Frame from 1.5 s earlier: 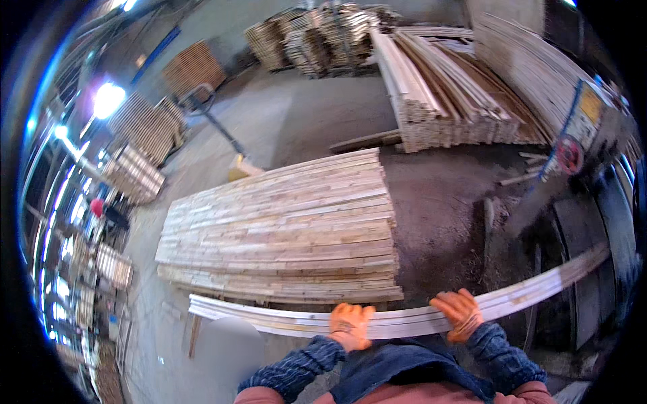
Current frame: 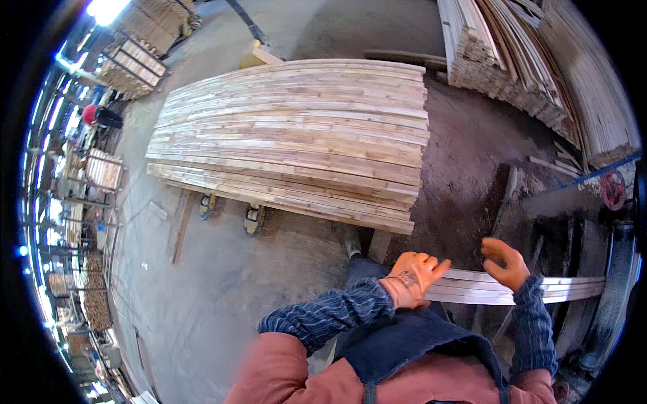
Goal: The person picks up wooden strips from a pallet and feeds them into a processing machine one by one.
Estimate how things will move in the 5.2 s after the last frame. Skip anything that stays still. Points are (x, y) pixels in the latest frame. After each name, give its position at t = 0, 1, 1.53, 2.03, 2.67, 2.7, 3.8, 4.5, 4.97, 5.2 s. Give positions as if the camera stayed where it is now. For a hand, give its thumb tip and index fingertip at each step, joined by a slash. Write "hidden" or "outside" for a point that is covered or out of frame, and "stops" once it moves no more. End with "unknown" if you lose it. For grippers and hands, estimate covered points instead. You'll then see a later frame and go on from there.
bundle of pale wooden strips: hidden (313, 177) (302, 181) (293, 173) (267, 183) (267, 186) (377, 254) (487, 296) (497, 295) (510, 281)
left hand: (425, 298)/(444, 264) (297, 176)/(304, 185) (290, 170)/(304, 176) (284, 178)/(297, 184) (310, 209)/(298, 198) (315, 213)/(303, 199) (287, 238)/(296, 215) (390, 274)/(399, 251) (329, 257)/(336, 225) (337, 244)/(336, 200)
right hand: (486, 267)/(488, 242) (421, 196)/(431, 201) (429, 207)/(429, 206) (413, 174)/(416, 170) (320, 179)/(325, 179) (311, 177)/(313, 178) (452, 313)/(450, 271) (445, 294)/(454, 268) (487, 301)/(490, 266) (515, 292)/(534, 266)

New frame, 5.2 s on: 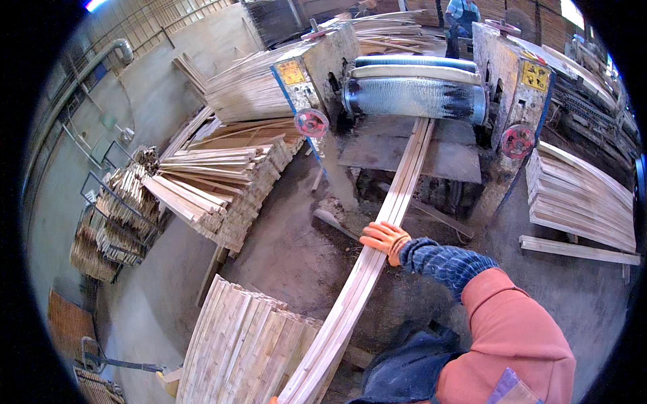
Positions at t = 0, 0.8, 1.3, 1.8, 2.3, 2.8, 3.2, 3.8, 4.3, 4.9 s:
bundle of pale wooden strips: (364, 278) (377, 309) (379, 295) (372, 283) (409, 206) (395, 168) hidden hidden hidden hidden
left hand: outside/(273, 398) outside (362, 374)/(330, 362) (364, 349)/(341, 341) (343, 384)/(337, 382) outside outside outside (353, 393)/(354, 389) outside
right hand: (391, 256)/(362, 242) (397, 294)/(356, 302) (381, 349)/(332, 356) (378, 330)/(339, 330) (414, 240)/(393, 227) (385, 306)/(388, 301) (355, 317)/(358, 314) (359, 321)/(363, 320) outside (336, 382)/(331, 366)

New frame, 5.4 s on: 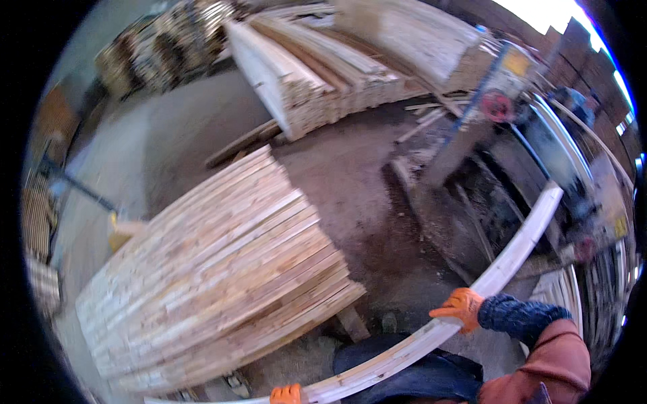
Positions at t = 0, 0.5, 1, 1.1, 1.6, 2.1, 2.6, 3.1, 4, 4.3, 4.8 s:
bundle of pale wooden strips: (404, 353) (486, 285) (442, 329) (425, 346) (411, 352) (382, 343) (415, 327) (458, 295) (510, 227) hidden hidden
bundle of pale wooden strips: hidden hidden hidden hidden hidden hidden hidden hidden (256, 350) (277, 346) (260, 351)
left hand: (307, 400)/(298, 387) (397, 348)/(385, 327) (398, 357)/(380, 332) (365, 377)/(343, 355) (393, 357)/(383, 335) (377, 357)/(355, 331) (393, 365)/(371, 337) (409, 358)/(394, 335) (289, 372)/(296, 367) (254, 352)/(266, 350) (246, 351)/(259, 343)
right hand: (460, 330)/(430, 313) (479, 285)/(471, 257) (481, 279)/(465, 262) (484, 272)/(473, 255) (488, 263)/(480, 250) (465, 282)/(444, 269) (471, 289)/(451, 276) (475, 284)/(458, 267) (359, 281)/(362, 277) (367, 285)/(365, 272) (371, 264)/(373, 268)

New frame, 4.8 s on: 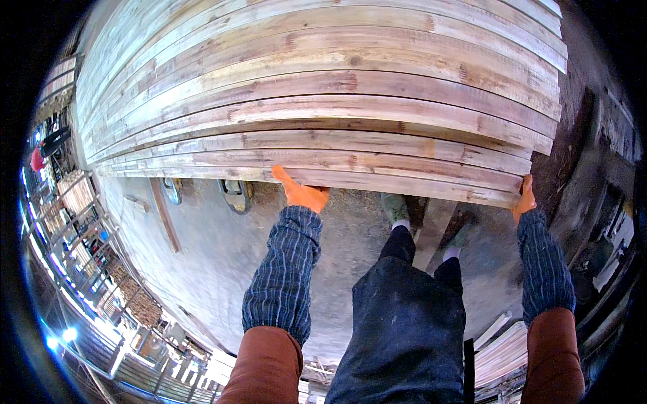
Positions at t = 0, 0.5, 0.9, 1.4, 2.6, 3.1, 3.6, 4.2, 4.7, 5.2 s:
bundle of pale wooden strips: (293, 176) (299, 178) (290, 188) (248, 262) (227, 309) (218, 345) (449, 391) (564, 327) (577, 316) (574, 297)
left hand: (270, 170)/(298, 157) (270, 170)/(298, 151) (273, 183)/(300, 167) (446, 325)/(453, 309) (480, 371)/(485, 327) (261, 352)/(195, 336) (327, 349)/(333, 321) outside (533, 385)/(570, 368) outside
right hand: (526, 171)/(515, 169) (524, 169)/(517, 171) (517, 176)/(521, 172) (332, 309)/(327, 253) (371, 353)/(373, 308) outside/(484, 360) outside/(556, 399) unknown

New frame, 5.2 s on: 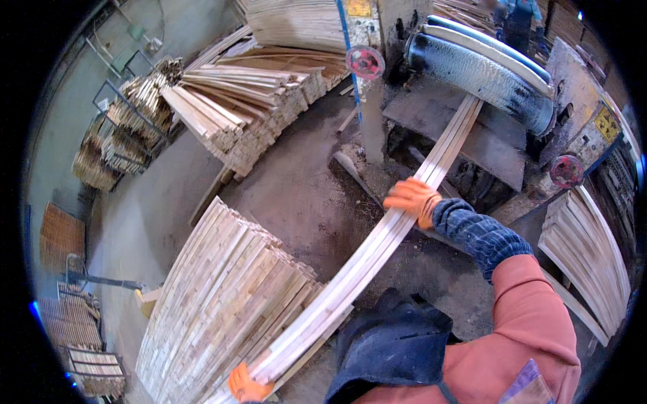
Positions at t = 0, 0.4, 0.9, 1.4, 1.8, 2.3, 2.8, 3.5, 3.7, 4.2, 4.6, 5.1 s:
bundle of pale wooden strips: (366, 261) (340, 310) (322, 346) (327, 341) (325, 315) (429, 219) hidden hidden hidden hidden hidden hidden
bundle of pale wooden strips: hidden hidden hidden outside outside outside (314, 346) (283, 374) (300, 360) (311, 352) (302, 372) (287, 377)
left hand: (271, 378)/(247, 361) (320, 353)/(299, 339) (298, 388)/(270, 370) (329, 364)/(296, 340) (292, 366)/(282, 349) (325, 366)/(324, 364) (337, 353)/(337, 355) (309, 363)/(321, 355) (302, 365)/(314, 362) (299, 359)/(305, 357) (299, 371)/(306, 374) (280, 376)/(287, 378)
right hand: (422, 217)/(392, 201) (375, 289)/(336, 286) (396, 270)/(358, 270) (358, 326)/(318, 325) (353, 335)/(311, 325) (409, 268)/(423, 246) (369, 287)/(360, 277) (338, 321)/(331, 314) (317, 337)/(312, 327) (353, 294)/(355, 288) (344, 331)/(354, 325) (340, 341)/(339, 331)

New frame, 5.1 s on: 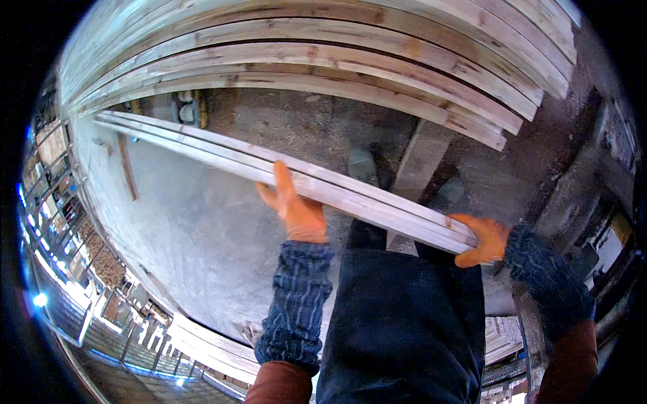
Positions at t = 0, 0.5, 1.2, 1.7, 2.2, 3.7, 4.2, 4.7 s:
bundle of pale wooden strips: (283, 177) (311, 182) (279, 182) (207, 237) (126, 310) (98, 305) (146, 277) (354, 366)
single wooden strip: (293, 82) (336, 86) (284, 110) (131, 251) (135, 255) (127, 195) (163, 200) (377, 291)
left hand: (272, 167)/(273, 162) (262, 170)/(299, 160) (254, 184)/(297, 164) (194, 260)/(242, 219) (146, 264)/(187, 199) outside outside/(472, 366) (220, 230)/(163, 174)
right hand: (458, 267)/(451, 216) (480, 145)/(501, 132) (503, 197)/(505, 168) (525, 355)/(537, 311) unknown

